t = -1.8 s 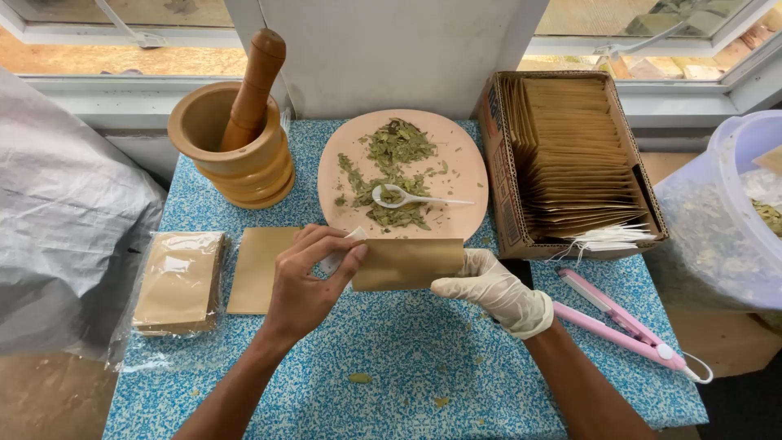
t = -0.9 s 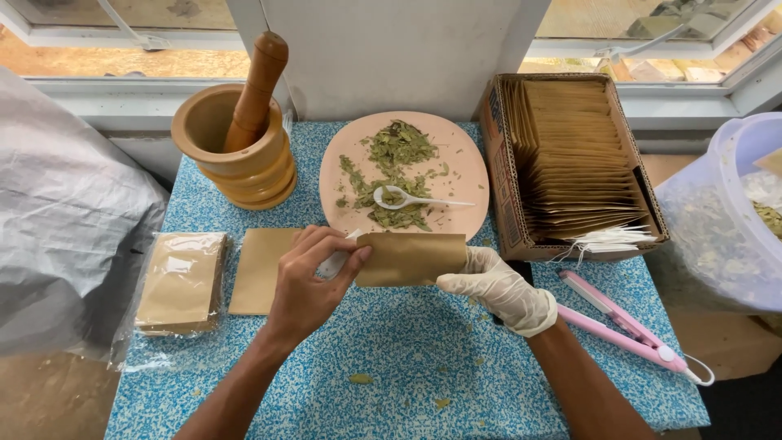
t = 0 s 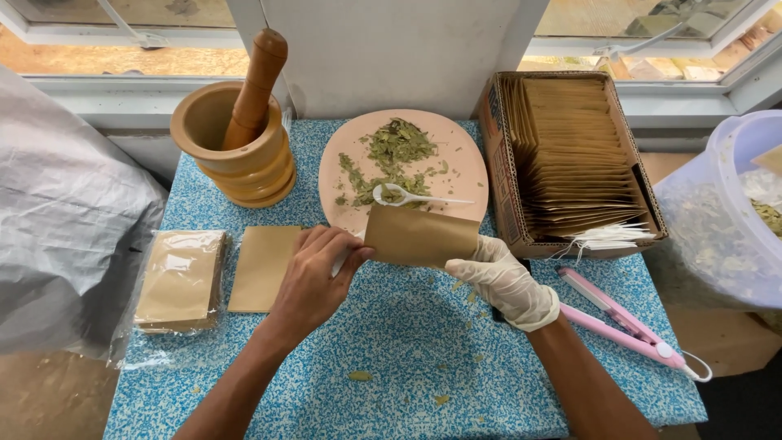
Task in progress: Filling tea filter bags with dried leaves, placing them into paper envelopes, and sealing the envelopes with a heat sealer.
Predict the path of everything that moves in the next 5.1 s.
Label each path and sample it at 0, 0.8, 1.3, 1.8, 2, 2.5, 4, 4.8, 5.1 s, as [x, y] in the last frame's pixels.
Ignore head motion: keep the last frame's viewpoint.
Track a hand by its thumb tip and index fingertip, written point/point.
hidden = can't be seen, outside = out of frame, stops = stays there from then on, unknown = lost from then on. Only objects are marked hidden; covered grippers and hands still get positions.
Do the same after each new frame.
brown paper envelope: [422, 237] [411, 249] [403, 288] [396, 303] [398, 303] [393, 296] [382, 292] [381, 285] [382, 286]
white filled tea bag: [342, 254] [339, 230] [392, 217] [423, 259] [429, 259] [417, 249] [408, 245] [400, 239] [399, 240]
left hand: [374, 254]/[365, 252] [347, 230]/[346, 228] [412, 294]/[400, 238] [431, 347]/[429, 264] [429, 341]/[427, 263] [419, 314]/[421, 255] [413, 305]/[411, 250] [412, 295]/[403, 241] [409, 297]/[403, 244]
right hand: [440, 262]/[434, 238] [439, 275]/[420, 239] [432, 323]/[392, 276] [444, 332]/[387, 287] [443, 332]/[387, 289] [429, 324]/[385, 282] [425, 270]/[424, 260] [408, 283]/[401, 269] [409, 292]/[398, 273]

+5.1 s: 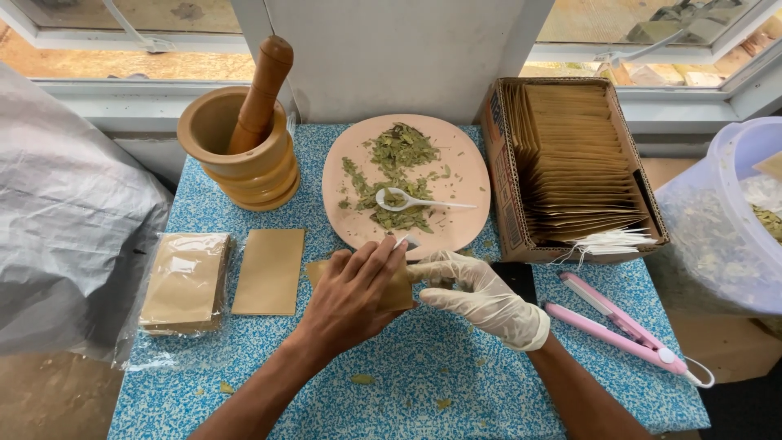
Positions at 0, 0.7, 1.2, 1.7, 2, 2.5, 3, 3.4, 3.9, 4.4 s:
right hand: [414, 294]/[402, 275] [404, 314]/[389, 274] [410, 305]/[391, 262] [414, 310]/[389, 274] [413, 310]/[386, 268] [418, 314]/[390, 270] [416, 318]/[389, 276] [421, 322]/[393, 279] [421, 324]/[392, 281] [430, 266]/[430, 248]

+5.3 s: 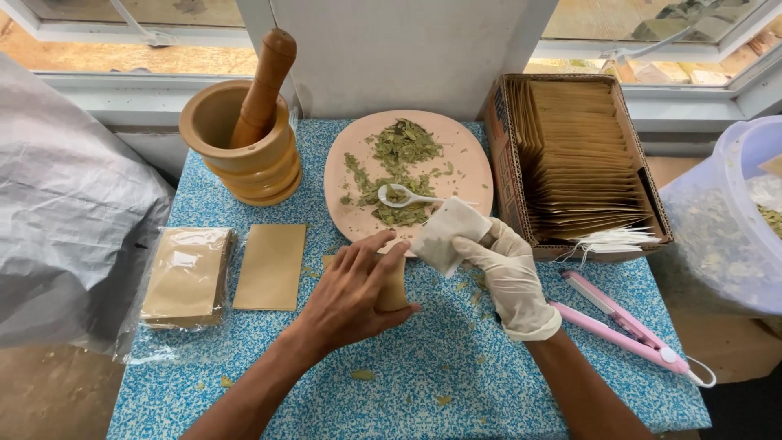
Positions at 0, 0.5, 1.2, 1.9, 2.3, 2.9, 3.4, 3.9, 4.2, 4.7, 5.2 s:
brown paper envelope: [386, 286] [382, 287] [394, 308] [387, 295] [390, 299] [392, 301] [393, 301] [393, 300] [393, 300] [389, 294] [390, 292]
white filled tea bag: [448, 235] [440, 241] [431, 251] [411, 246] [411, 249] [414, 251] [415, 249] [413, 251] [412, 252] [411, 247] [408, 246]
left hand: [412, 306]/[411, 245] [418, 308]/[402, 238] [425, 341]/[426, 270] [418, 320]/[415, 253] [422, 319]/[420, 252] [423, 322]/[422, 255] [425, 321]/[422, 252] [423, 320]/[421, 252] [424, 321]/[421, 253] [421, 313]/[417, 250] [419, 311]/[414, 250]
right hand: [453, 239]/[465, 228] [436, 248]/[449, 230] [438, 263]/[443, 231] [426, 261]/[433, 245] [404, 296]/[403, 287] [404, 296]/[403, 290] [406, 292]/[404, 287] [404, 297]/[402, 288] [404, 296]/[403, 289] [411, 287]/[410, 275] [419, 277]/[408, 278]

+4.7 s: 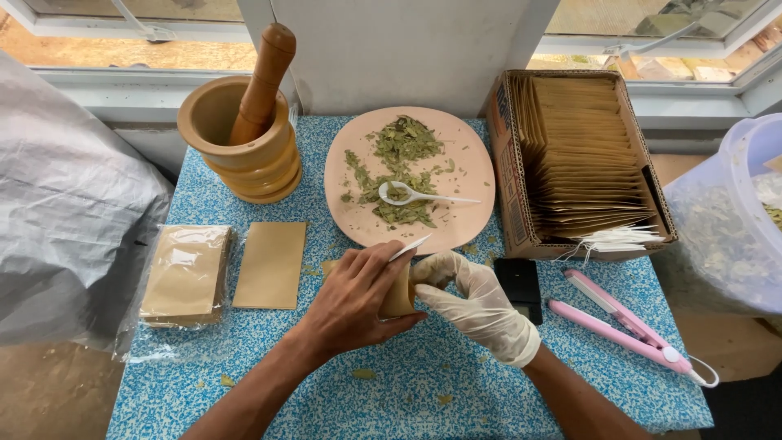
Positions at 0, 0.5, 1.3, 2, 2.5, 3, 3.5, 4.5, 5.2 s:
right hand: [411, 287]/[410, 275] [419, 277]/[408, 278] [427, 290]/[404, 290] [419, 299]/[395, 281] [417, 311]/[391, 271] [421, 313]/[395, 262] [421, 315]/[394, 260] [418, 317]/[396, 284] [414, 314]/[396, 283]

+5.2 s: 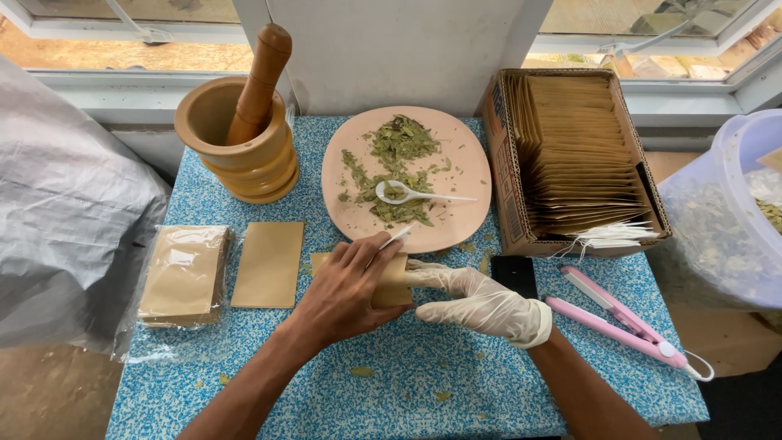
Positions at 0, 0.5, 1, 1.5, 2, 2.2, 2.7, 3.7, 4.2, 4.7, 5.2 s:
brown paper envelope: [382, 281] [381, 283] [398, 306] [382, 277] [374, 267] [375, 266] [375, 267] [374, 268] [378, 274] [381, 277] [385, 278]
white filled tea bag: [396, 236] [397, 238] [421, 261] [456, 223] [429, 242] [425, 247] [424, 250] [424, 253] [426, 261] stops
left hand: [410, 305]/[403, 246] [409, 302]/[402, 246] [424, 342]/[423, 271] [406, 302]/[397, 242] [406, 286]/[381, 231] [406, 285]/[379, 229] [408, 286]/[379, 228] [407, 288]/[380, 227] [410, 296]/[391, 231] [409, 302]/[394, 236] [410, 304]/[399, 237]
right hand: [411, 310]/[393, 280] [415, 290]/[399, 271] [425, 268]/[427, 233] [450, 237]/[465, 232] [419, 257]/[434, 250] [416, 266]/[432, 258] [414, 270]/[425, 260] [414, 272]/[422, 266] [419, 260]/[427, 259] [405, 260]/[416, 253] [406, 264]/[418, 252]

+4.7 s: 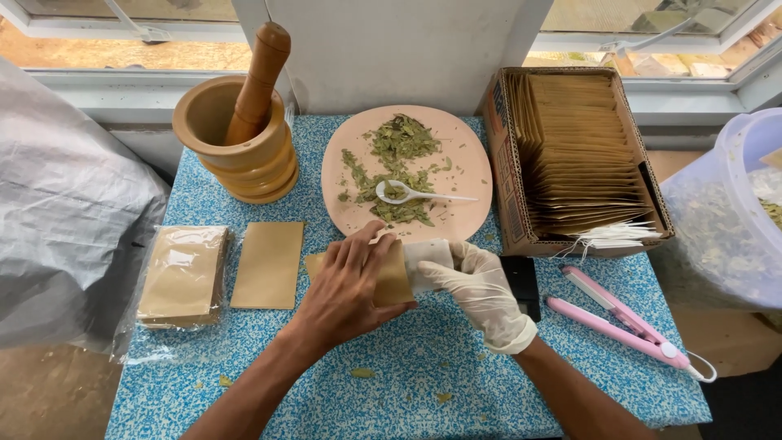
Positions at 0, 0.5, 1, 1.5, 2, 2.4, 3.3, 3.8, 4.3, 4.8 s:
brown paper envelope: [381, 277] [385, 278] [374, 273] [372, 290] [388, 307] [392, 306] [394, 304] [393, 304] [387, 295] [388, 296]
white filled tea bag: [422, 263] [422, 263] [413, 261] [416, 282] [426, 300] [423, 300] hidden hidden hidden hidden
left hand: [409, 303]/[394, 236] [410, 305]/[399, 237] [403, 306]/[390, 234] [400, 339]/[399, 253] [414, 354]/[418, 263] [417, 349]/[416, 269] [420, 351]/[420, 265] [419, 350]/[418, 263] [417, 340]/[411, 251] [419, 340]/[414, 254]
right hand: [405, 260]/[416, 253] [406, 264]/[418, 252] [433, 261]/[439, 235] [434, 356]/[407, 285] [443, 385]/[397, 303] [430, 382]/[391, 297] [426, 382]/[384, 311] [420, 365]/[402, 308] [440, 303]/[444, 284] [429, 296]/[429, 281]

